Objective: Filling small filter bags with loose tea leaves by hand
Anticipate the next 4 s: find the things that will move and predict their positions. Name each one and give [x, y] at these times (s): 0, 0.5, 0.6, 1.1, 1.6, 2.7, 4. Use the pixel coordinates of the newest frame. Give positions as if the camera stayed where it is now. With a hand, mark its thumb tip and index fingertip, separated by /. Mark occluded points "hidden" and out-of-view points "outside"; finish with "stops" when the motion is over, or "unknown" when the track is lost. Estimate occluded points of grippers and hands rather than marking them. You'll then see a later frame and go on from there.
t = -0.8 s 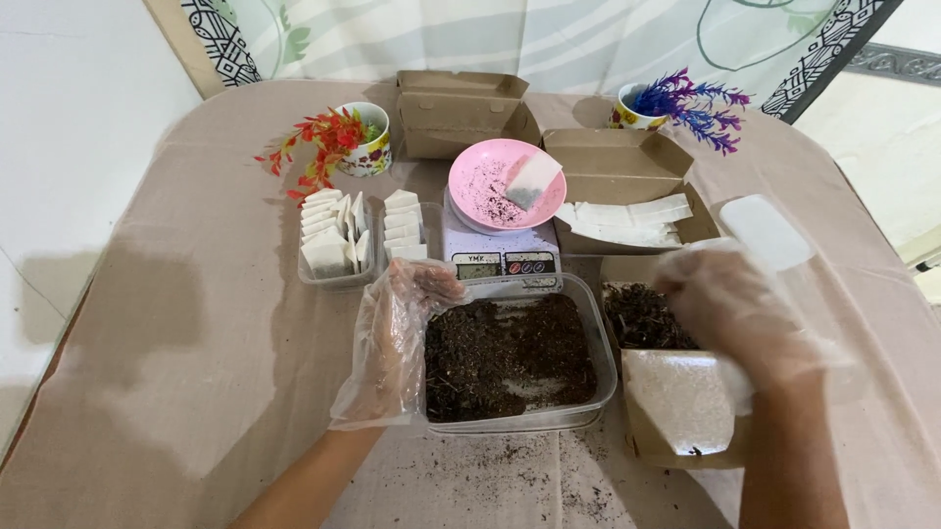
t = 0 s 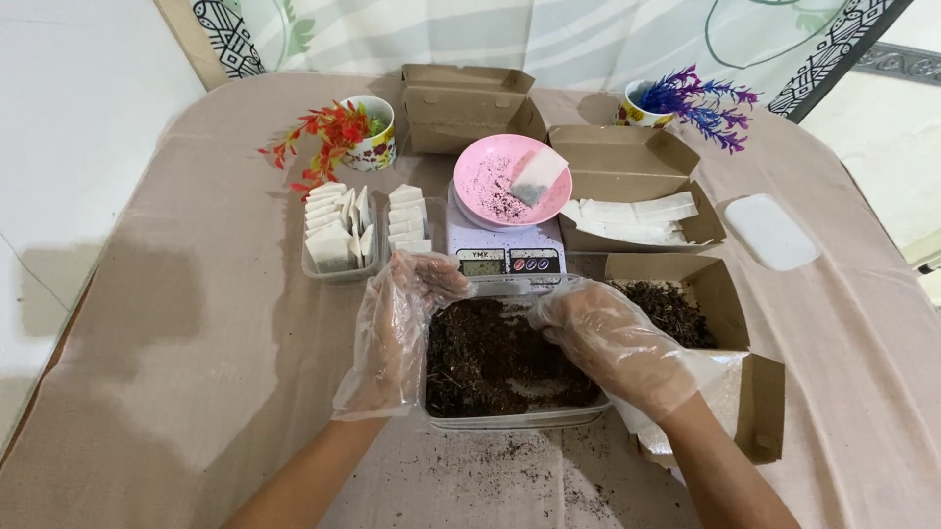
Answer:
left hand: [396, 257]/[453, 266] [398, 258]/[455, 268] [395, 259]/[453, 268] [396, 261]/[446, 266] [399, 266]/[429, 260] [394, 262]/[452, 269] [421, 268]/[462, 278]
right hand: [554, 322]/[549, 317] [522, 320]/[523, 332] [522, 314]/[507, 322] [512, 311]/[502, 325] [495, 316]/[484, 320] [667, 287]/[658, 298] [506, 318]/[509, 321]

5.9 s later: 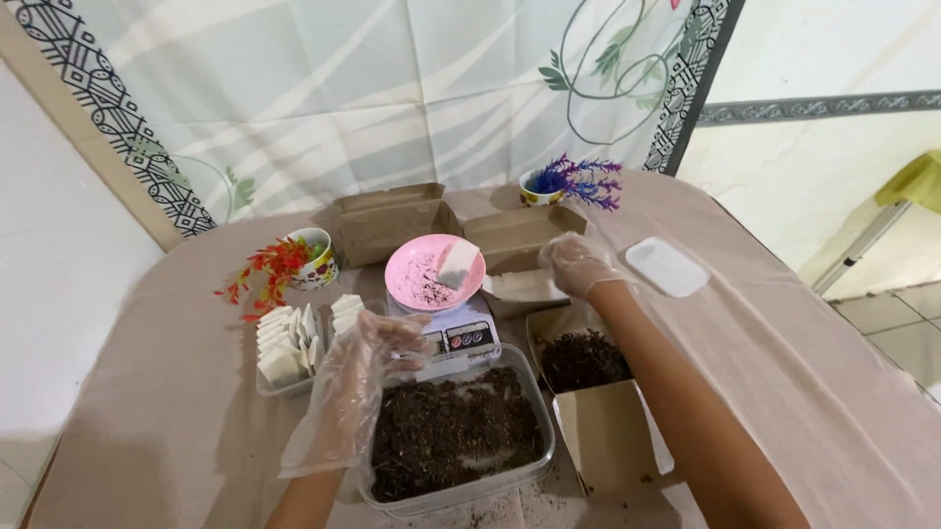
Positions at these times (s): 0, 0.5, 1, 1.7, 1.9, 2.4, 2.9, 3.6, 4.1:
empty white filter bag: hidden hidden [504, 245] [460, 361] [461, 363] [435, 331] [446, 355] [411, 354] [426, 344]
left hand: [364, 322]/[411, 336] [369, 312]/[406, 317] [419, 334]/[417, 312] [457, 362]/[447, 375] [453, 366]/[448, 369] [420, 344]/[429, 336] [425, 352]/[429, 353] [408, 344]/[412, 327] [389, 357]/[412, 341]
right hand: [557, 257]/[547, 268] [547, 259]/[546, 269] [516, 263]/[512, 258] [451, 325]/[457, 325] [484, 286]/[471, 285] [433, 364]/[454, 376] [448, 328]/[441, 332] [458, 327]/[440, 339] [442, 349]/[434, 345]

